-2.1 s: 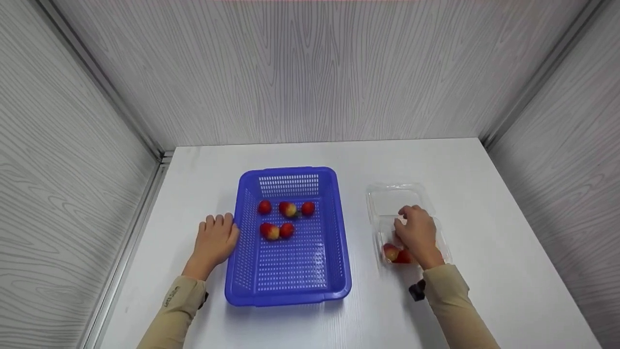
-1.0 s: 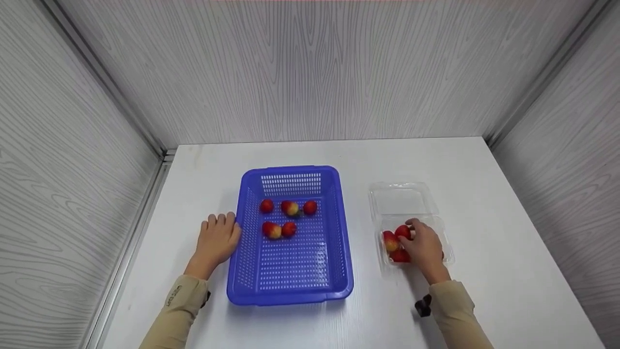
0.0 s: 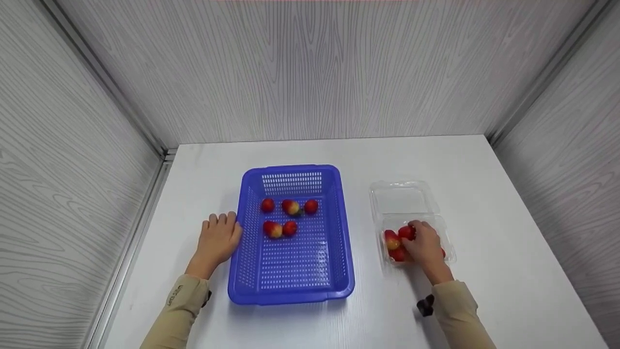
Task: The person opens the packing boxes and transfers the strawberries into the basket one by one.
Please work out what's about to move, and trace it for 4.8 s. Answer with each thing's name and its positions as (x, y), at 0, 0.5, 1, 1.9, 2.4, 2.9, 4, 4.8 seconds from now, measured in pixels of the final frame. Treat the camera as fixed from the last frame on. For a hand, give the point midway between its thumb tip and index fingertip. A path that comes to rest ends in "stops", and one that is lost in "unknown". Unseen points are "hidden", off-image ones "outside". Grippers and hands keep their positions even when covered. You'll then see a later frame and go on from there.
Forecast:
small red strawberry: (406, 233) (406, 219) (375, 207) (313, 214) (309, 226) stops
right hand: (400, 227) (398, 213) (370, 202) (310, 210) (307, 219) (307, 219) (305, 214) (329, 197)

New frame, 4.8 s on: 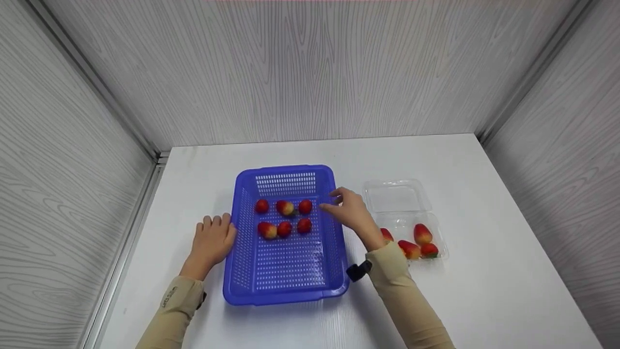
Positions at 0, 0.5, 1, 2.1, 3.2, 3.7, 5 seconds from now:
red and yellow strawberry: (422, 234) (422, 234) hidden (403, 231) (398, 220) (366, 212) (271, 245)
right hand: (323, 197) (388, 210) (406, 230) (400, 229) (393, 217) (360, 209) (269, 248)

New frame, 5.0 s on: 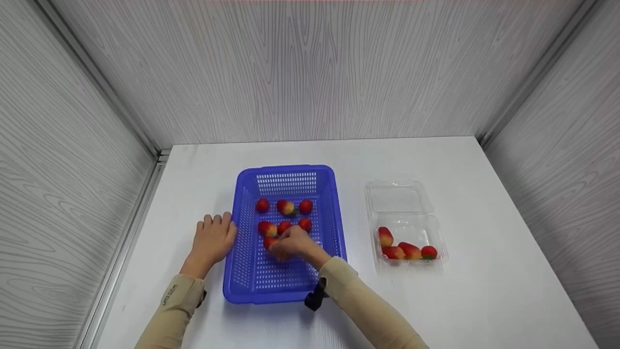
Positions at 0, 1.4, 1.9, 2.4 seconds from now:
right hand: (270, 247) (269, 243) (274, 242) (288, 225)

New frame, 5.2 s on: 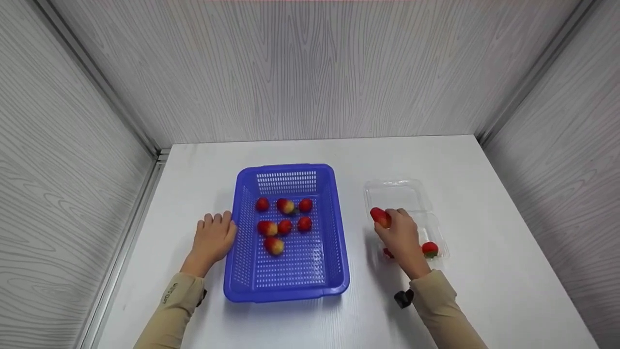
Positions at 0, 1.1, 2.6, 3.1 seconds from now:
red and yellow strawberry: (381, 217) (297, 218) (289, 245) (292, 248)
right hand: (375, 214) (295, 218) (286, 240) (284, 235)

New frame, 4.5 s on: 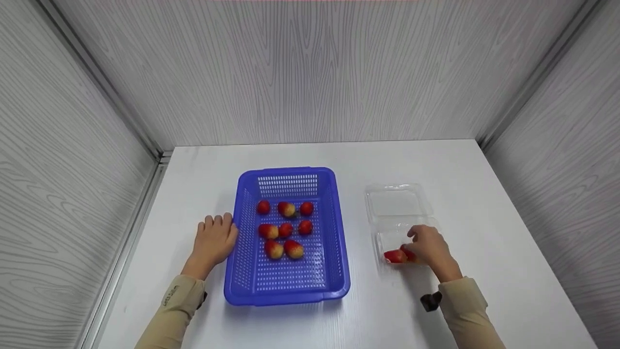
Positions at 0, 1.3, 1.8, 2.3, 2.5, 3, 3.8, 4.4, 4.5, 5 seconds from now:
red and yellow strawberry: (408, 253) (407, 236) (390, 226) (360, 219) (342, 221) (314, 235) (308, 244) stops
right hand: (403, 237) (402, 234) (387, 223) (355, 217) (338, 219) (312, 235) (306, 244) (305, 244) (307, 242) (332, 213)

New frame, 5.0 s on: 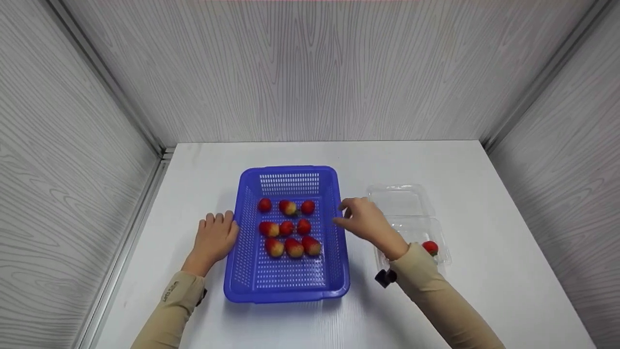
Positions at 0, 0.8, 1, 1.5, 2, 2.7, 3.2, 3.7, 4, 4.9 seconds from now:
red and yellow strawberry: (391, 251) (390, 250) (390, 250) (390, 245) (385, 227) (336, 218) (292, 244) (275, 263) (272, 267) (271, 269)
clear plastic clamshell box: (407, 227) (407, 227) (407, 227) (407, 227) (407, 221) (402, 214) stops
right hand: (333, 212) (388, 246) (388, 247) (387, 244) (382, 226) (333, 220) (293, 244) (276, 261) (272, 263) (271, 272)

